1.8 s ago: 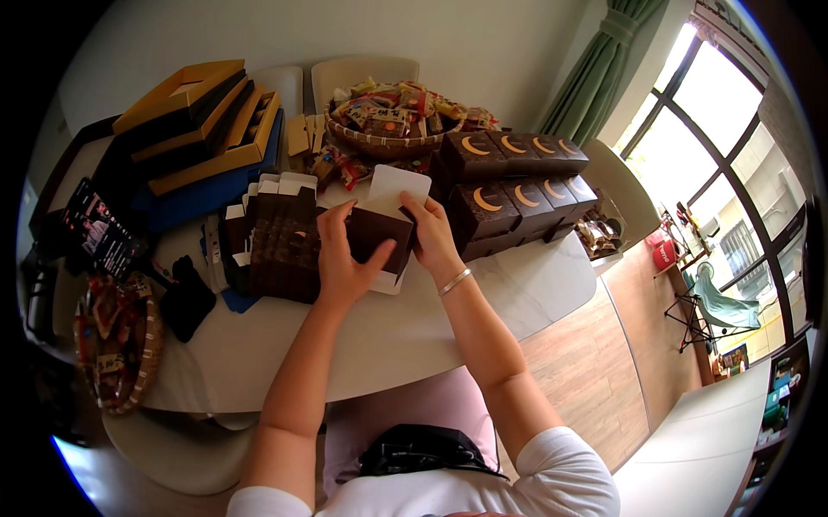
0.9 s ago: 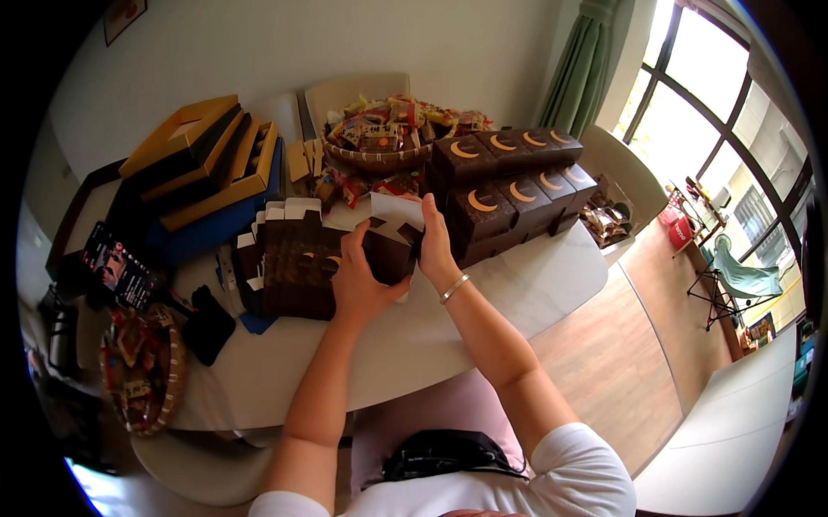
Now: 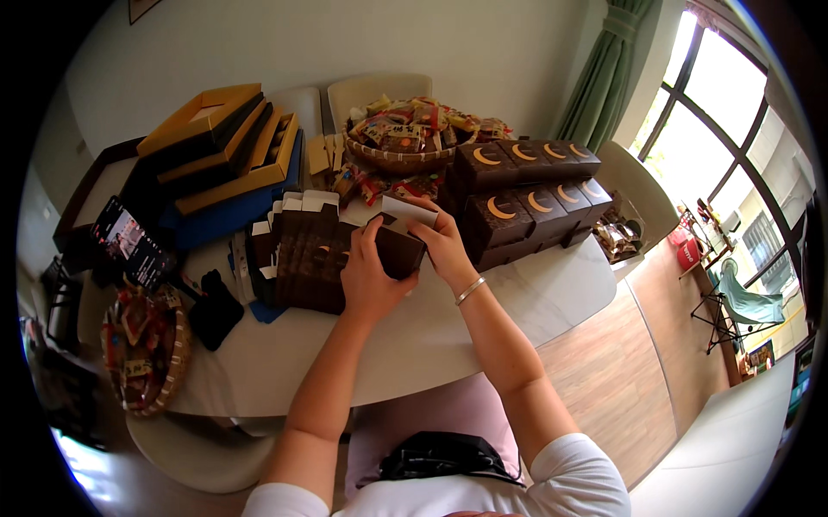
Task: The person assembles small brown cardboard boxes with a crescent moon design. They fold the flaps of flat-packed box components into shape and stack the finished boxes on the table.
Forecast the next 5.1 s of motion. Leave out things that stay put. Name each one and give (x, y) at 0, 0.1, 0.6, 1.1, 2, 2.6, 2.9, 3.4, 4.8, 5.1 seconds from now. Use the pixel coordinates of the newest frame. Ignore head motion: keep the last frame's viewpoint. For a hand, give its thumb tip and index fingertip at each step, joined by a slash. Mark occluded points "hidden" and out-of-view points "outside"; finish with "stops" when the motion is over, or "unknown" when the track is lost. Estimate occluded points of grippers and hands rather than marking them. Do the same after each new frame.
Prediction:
brown crescent moon box: (399, 248) (398, 248) (394, 238) (392, 238) (425, 265) (421, 268) (401, 232) (378, 260) (405, 191) (383, 206)
left hand: (413, 271)/(379, 217) (412, 271)/(379, 217) (408, 269)/(372, 210) (404, 266)/(362, 205) (415, 291)/(417, 228) (414, 292)/(414, 233) (389, 254)/(343, 212) (156, 102)/(141, 92) (345, 122)/(332, 113) (386, 212)/(365, 196)
right hand: (408, 219)/(402, 201) (407, 220)/(400, 201) (411, 216)/(398, 207) (405, 218)/(396, 209) (425, 202)/(397, 213) (407, 221)/(394, 227) (430, 195)/(413, 199) (389, 242)/(396, 257) (411, 213)/(416, 195) (402, 227)/(405, 203)

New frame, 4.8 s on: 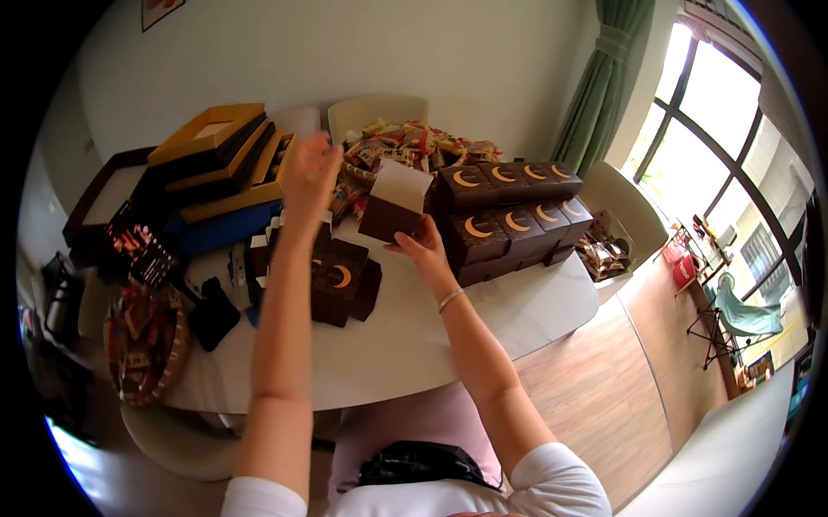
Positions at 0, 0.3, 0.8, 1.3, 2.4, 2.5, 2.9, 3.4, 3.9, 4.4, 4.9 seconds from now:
brown crescent moon box: (393, 211) (373, 224) (407, 242) (404, 256) (397, 249) (393, 247) (389, 247) (391, 247) (388, 245) (377, 242) (383, 233)
left hand: (337, 147)/(327, 138) (374, 230)/(357, 215) (405, 250)/(383, 216) (408, 262)/(390, 230) (409, 274)/(379, 229) (408, 271)/(372, 227) (406, 269)/(364, 221) (404, 262)/(376, 217) (408, 262)/(371, 220) (351, 242)/(381, 225) (385, 244)/(373, 224)
right hand: (397, 231)/(404, 215) (389, 244)/(394, 222) (430, 223)/(416, 219) (416, 230)/(413, 222) (410, 229)/(401, 222) (403, 235)/(397, 223) (401, 237)/(395, 224) (387, 246)/(386, 217) (393, 242)/(390, 222) (376, 280)/(391, 206) (383, 262)/(394, 205)

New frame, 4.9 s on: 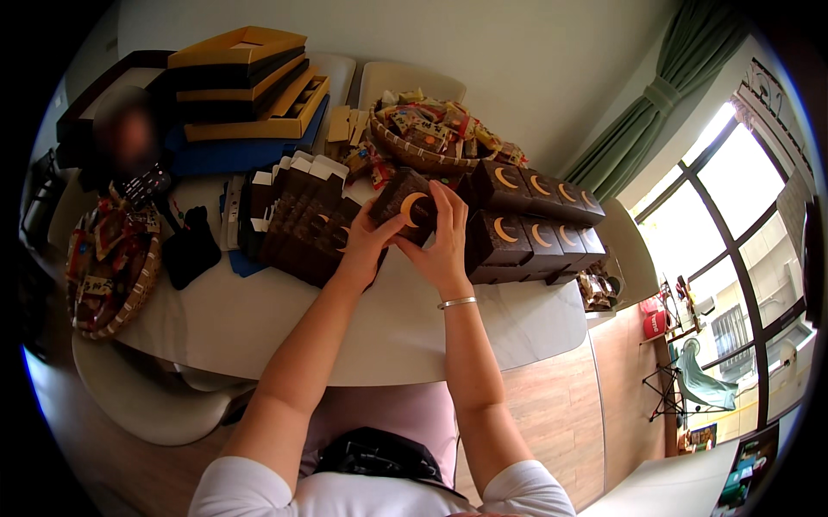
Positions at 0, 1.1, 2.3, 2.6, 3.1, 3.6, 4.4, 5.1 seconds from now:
brown crescent moon box: (406, 207) (381, 201) (507, 229) stops
brown crescent moon box: (335, 246) (335, 246) (335, 246) (342, 245) (345, 251) (354, 256) (384, 228) (407, 222)
left hand: (405, 218)/(394, 193) (362, 193)/(356, 187) (469, 242)/(469, 212) (369, 227)/(355, 193) (361, 242)/(340, 226) (354, 236)/(330, 209) (379, 214)/(358, 194) (374, 214)/(396, 217)
right hand: (396, 236)/(431, 181) (369, 243)/(408, 196) (486, 243)/(538, 225) (486, 264)/(534, 247) (358, 283)/(374, 237) (365, 265)/(378, 231) (427, 210)/(408, 206) (425, 210)/(426, 196)

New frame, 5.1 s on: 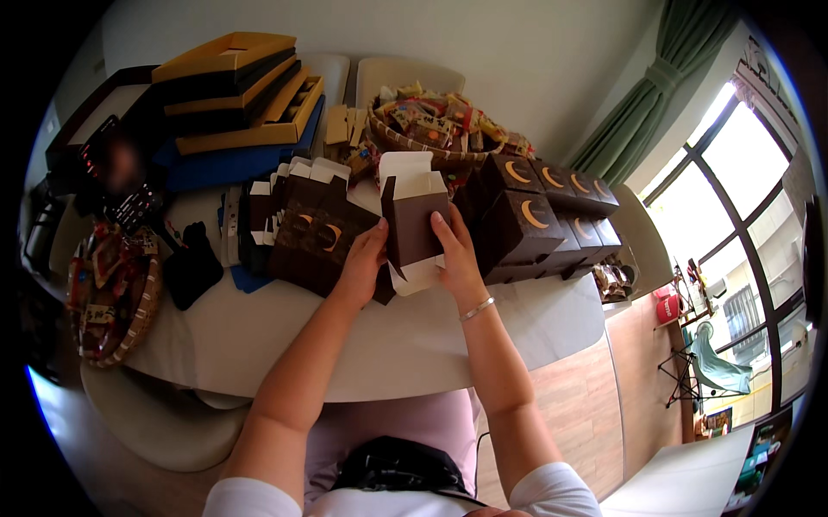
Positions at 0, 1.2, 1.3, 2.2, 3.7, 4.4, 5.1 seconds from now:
brown crescent moon box: (417, 225) (424, 242) (425, 248) (416, 245) (405, 236) (406, 242) (414, 243)
left hand: (381, 218)/(404, 220) (417, 255)/(404, 218) (420, 258)/(413, 223) (432, 266)/(402, 209) (418, 261)/(383, 188) (428, 263)/(391, 190) (427, 267)/(406, 199)
right hand: (435, 211)/(434, 195) (460, 217)/(435, 210) (452, 221)/(433, 217) (433, 223)/(426, 215) (425, 223)/(423, 208) (418, 228)/(416, 207) (414, 236)/(418, 205)

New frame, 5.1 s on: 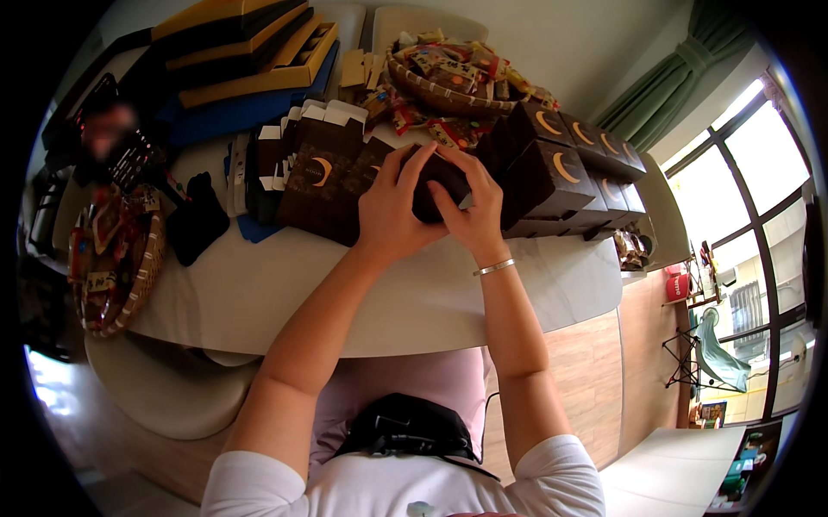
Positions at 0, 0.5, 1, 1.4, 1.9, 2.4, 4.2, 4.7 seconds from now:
brown crescent moon box: (436, 187) (427, 189) (432, 178) (457, 153) (439, 164) (444, 186) (432, 178) (432, 179)
left hand: (447, 214)/(428, 141) (451, 209)/(419, 154) (436, 208)/(412, 130) (438, 183)/(374, 128) (435, 181)/(413, 142) (439, 189)/(426, 146) (438, 207)/(419, 139) (437, 209)/(420, 136)
right hand: (435, 180)/(441, 148) (436, 176)/(432, 161) (451, 169)/(460, 133) (487, 159)/(490, 135) (487, 153)/(477, 135) (473, 158)/(463, 150) (449, 164)/(451, 148) (445, 167)/(449, 155)

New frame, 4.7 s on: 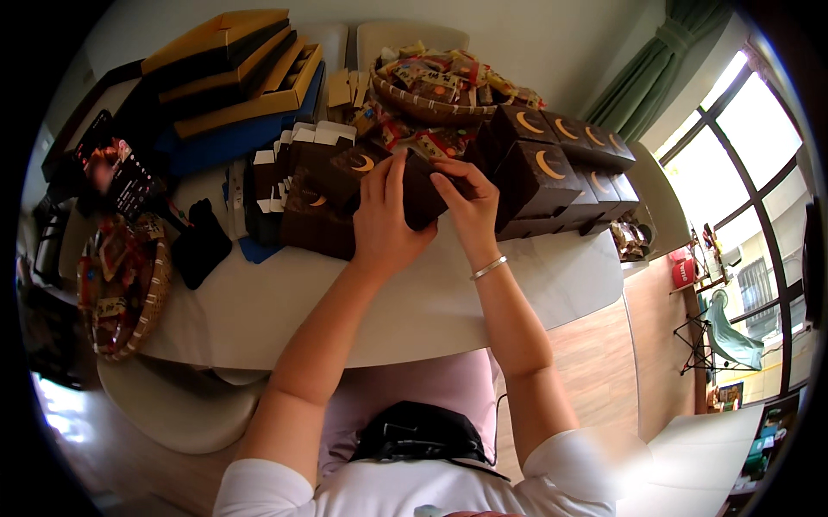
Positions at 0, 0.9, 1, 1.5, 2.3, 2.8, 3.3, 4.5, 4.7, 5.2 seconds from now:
brown crescent moon box: (422, 190) (416, 186) (416, 187) (414, 185) (409, 186) (428, 161) (628, 204) (591, 186) stops
flat brown crescent moon box: (353, 169) (353, 169) (353, 169) (353, 169) (353, 169) (353, 169) (353, 169) (374, 175) (363, 175) (389, 179)
left hand: (430, 219)/(406, 149) (434, 207)/(397, 149) (434, 208)/(398, 150) (434, 206)/(398, 155) (379, 169)/(398, 160) (371, 168)/(413, 154) (551, 216)/(568, 181) (396, 194)/(370, 153) (381, 215)/(350, 169) (380, 205)/(364, 171)
right hand: (433, 177)/(437, 165) (424, 190)/(429, 157) (424, 190)/(429, 158) (426, 191)/(426, 168) (415, 209)/(441, 137) (414, 189)/(450, 154) (602, 226)/(641, 206) (453, 210)/(461, 192) (386, 192)/(396, 177) (409, 179)/(423, 160)

